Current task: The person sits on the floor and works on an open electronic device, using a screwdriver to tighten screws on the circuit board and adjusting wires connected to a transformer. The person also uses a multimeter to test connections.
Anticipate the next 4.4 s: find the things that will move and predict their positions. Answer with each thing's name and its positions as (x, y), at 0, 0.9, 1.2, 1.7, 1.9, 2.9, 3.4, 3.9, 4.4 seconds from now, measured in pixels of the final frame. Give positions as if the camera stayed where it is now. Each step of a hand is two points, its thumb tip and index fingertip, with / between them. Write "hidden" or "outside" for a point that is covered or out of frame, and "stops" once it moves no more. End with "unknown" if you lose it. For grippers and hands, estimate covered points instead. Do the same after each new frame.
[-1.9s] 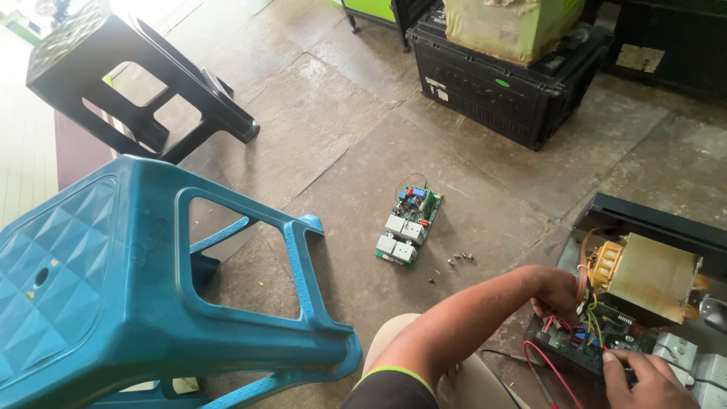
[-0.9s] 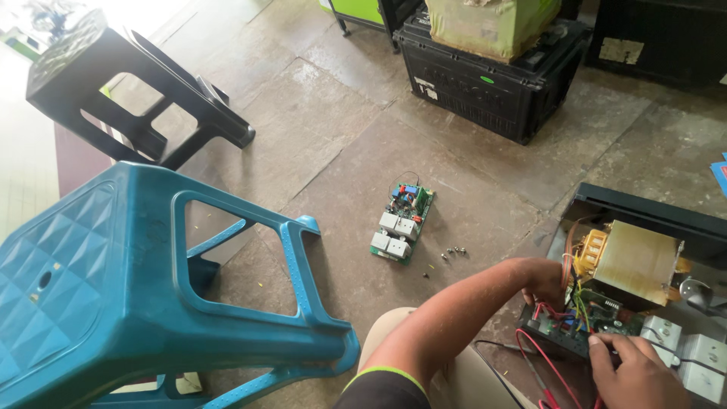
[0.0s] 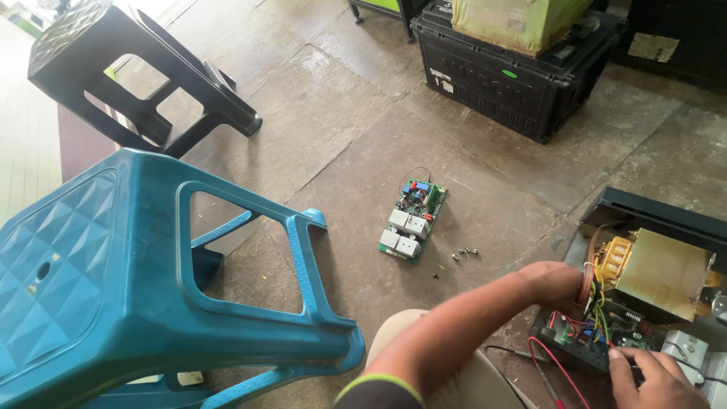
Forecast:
orange-brown transformer wire bundle with white connector: (587, 279) (572, 274) (568, 277) (569, 278) (566, 276) (563, 276) (565, 270) stops
left hand: (576, 328)/(576, 313) (564, 311)/(573, 304) (562, 311)/(571, 302) (551, 303)/(553, 295) (530, 293)/(542, 293) (544, 293)/(551, 293) (554, 297)/(553, 292) (528, 290)/(547, 289) (535, 288)/(556, 293)
right hand: (615, 359)/(622, 353) (606, 357)/(612, 351) (598, 350)/(603, 344) (600, 343)/(603, 345) (601, 344)/(603, 346) (597, 342)/(601, 341) (590, 334)/(594, 333) stops

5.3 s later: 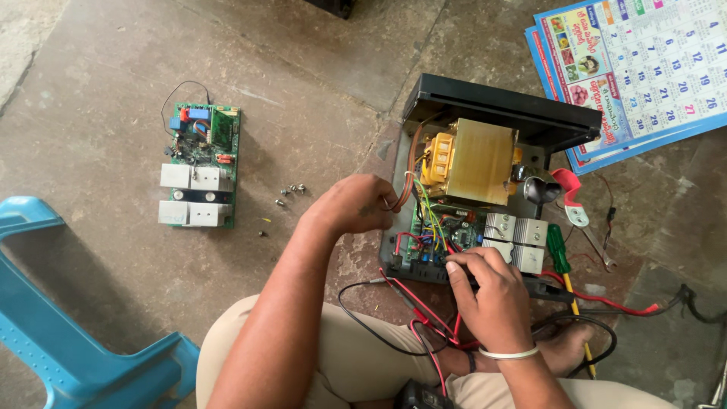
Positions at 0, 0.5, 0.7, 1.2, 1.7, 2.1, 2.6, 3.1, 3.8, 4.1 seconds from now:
left hand: (387, 224)/(392, 209) (394, 221)/(389, 219) (394, 222)/(389, 220) (394, 226)/(391, 224) (383, 240)/(390, 228) (383, 224)/(388, 218) (387, 216)/(397, 214) (374, 246)/(387, 230) (384, 239)/(383, 245) (379, 246)/(386, 245)

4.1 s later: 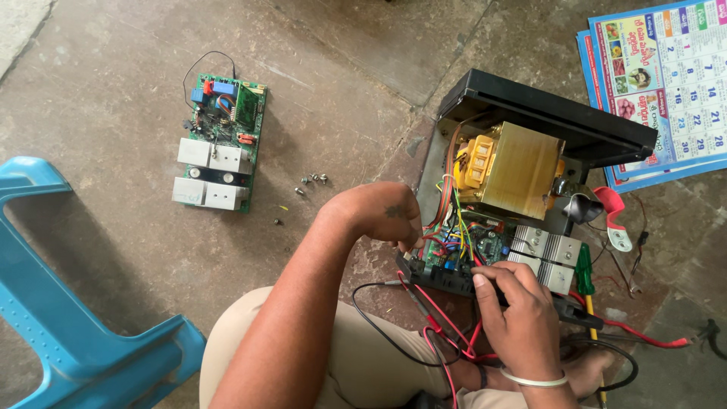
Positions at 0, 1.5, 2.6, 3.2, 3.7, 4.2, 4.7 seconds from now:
orange-brown transformer wire bundle with white connector: (445, 192) (433, 191) (425, 181) (428, 180) (417, 178) (416, 178) (412, 176)
left hand: (404, 245)/(411, 245) (415, 227)/(428, 219) (429, 217)/(434, 214) (434, 218)/(444, 214) (424, 221)/(438, 215) stops
right hand: (479, 279)/(480, 271) (476, 278)/(477, 270) (485, 277)/(488, 271) (438, 336)/(463, 289) (387, 348)/(405, 324) (397, 346)/(414, 324) (388, 348)/(407, 326)

